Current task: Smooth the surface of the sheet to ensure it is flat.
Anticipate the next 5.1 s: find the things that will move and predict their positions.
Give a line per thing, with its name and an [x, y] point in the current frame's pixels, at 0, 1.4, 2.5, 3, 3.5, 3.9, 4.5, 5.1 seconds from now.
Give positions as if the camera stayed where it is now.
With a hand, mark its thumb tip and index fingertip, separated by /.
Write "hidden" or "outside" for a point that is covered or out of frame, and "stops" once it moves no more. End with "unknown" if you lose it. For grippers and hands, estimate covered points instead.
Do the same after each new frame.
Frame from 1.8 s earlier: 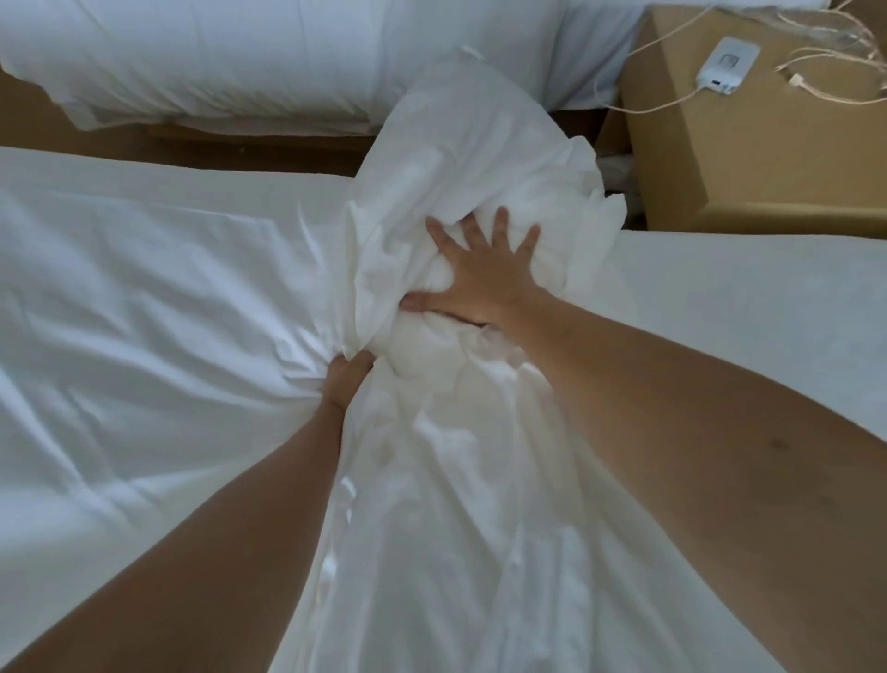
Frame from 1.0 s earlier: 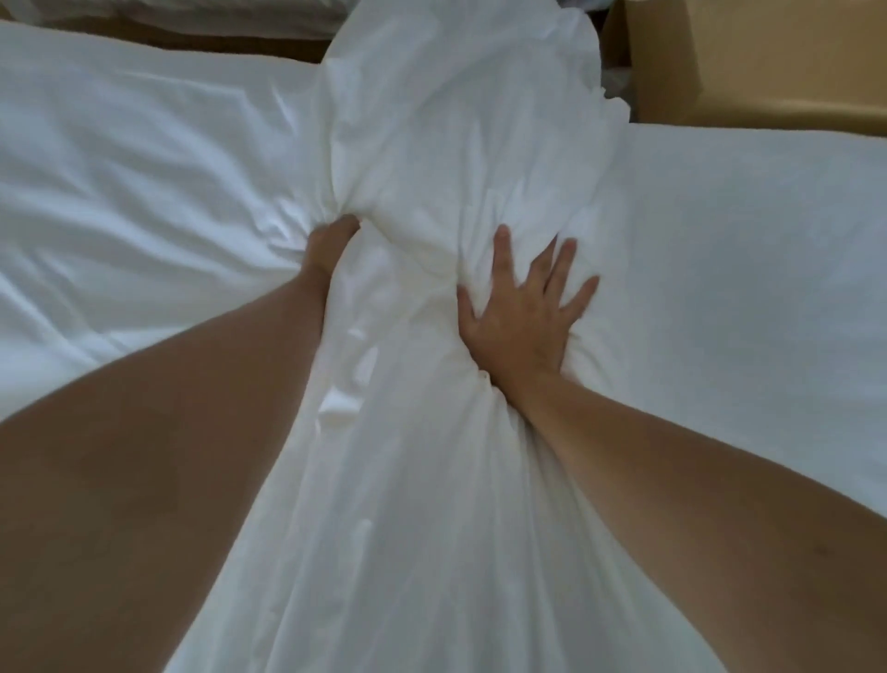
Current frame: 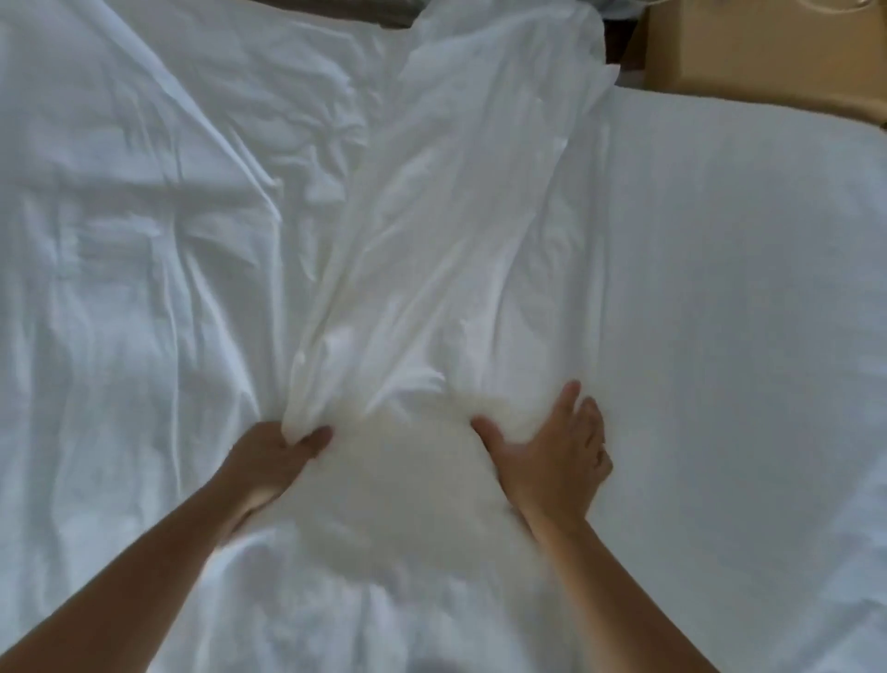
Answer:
white duvet sheet: [319, 305] outside outside outside outside outside outside outside
left hand: [342, 437]/[319, 458] outside outside outside outside outside outside outside
right hand: [479, 419]/[578, 387] outside outside outside outside outside outside outside

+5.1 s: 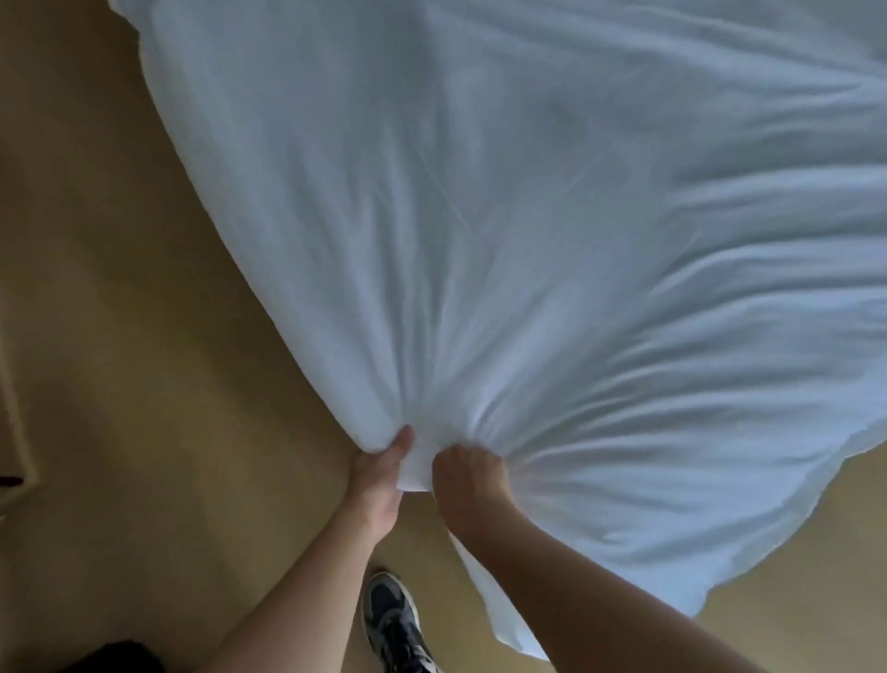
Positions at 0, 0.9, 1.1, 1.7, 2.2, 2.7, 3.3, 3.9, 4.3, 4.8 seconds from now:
white duvet sheet: [541, 250] [399, 131] [373, 115] [304, 43] [295, 39] outside outside outside [430, 17] [443, 46]
left hand: [421, 433]/[422, 432] [245, 184]/[276, 208] [235, 208]/[255, 221] [188, 69]/[211, 98] [172, 34]/[190, 72] outside/[196, 1] outside outside [408, 13]/[459, 8] [412, 50]/[431, 63]
right hand: [453, 476]/[455, 459] [337, 182]/[403, 158] [288, 166]/[362, 145] [225, 111]/[302, 104] [198, 50]/[252, 43] [172, 3]/[232, 1] outside outside [400, 20]/[394, 55] [379, 51]/[369, 71]

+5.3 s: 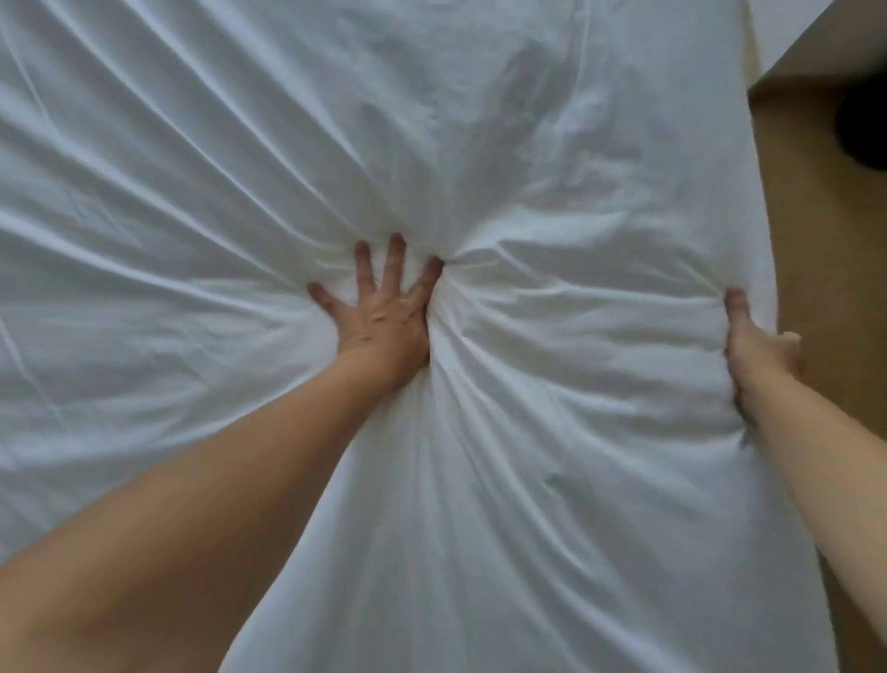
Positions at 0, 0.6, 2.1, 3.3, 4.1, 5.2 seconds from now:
white duvet sheet: [402, 291] [429, 265] [48, 538] outside outside outside
left hand: [436, 304]/[434, 254] [525, 307]/[487, 236] outside/[36, 635] outside outside outside
right hand: [734, 288]/[783, 346] [710, 291]/[732, 321] outside/[272, 596] outside outside outside

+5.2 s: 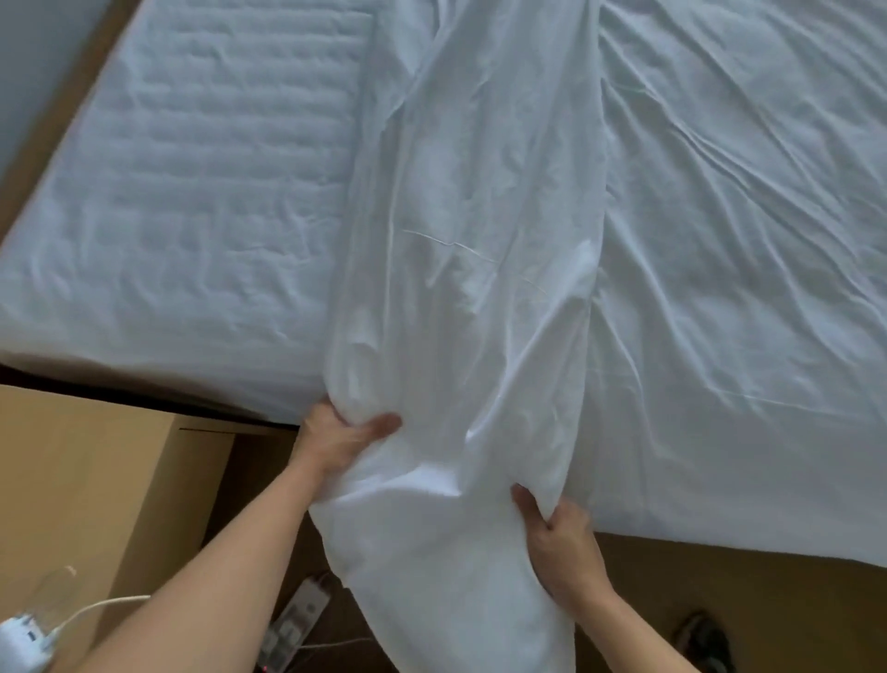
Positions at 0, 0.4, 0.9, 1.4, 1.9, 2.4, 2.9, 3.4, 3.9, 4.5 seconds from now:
white duvet sheet: [610, 291] [646, 246] [643, 258] [662, 280] [701, 272] [874, 270] outside outside outside outside
left hand: [400, 423]/[374, 403] [406, 481]/[380, 452] [390, 453]/[344, 460] [500, 463]/[439, 355] [614, 430]/[625, 333] outside/[844, 333] outside outside outside outside
right hand: [516, 487]/[510, 510] [498, 465]/[518, 448] [594, 420]/[577, 447] [504, 495]/[514, 500] [666, 388]/[683, 362] outside outside outside outside outside

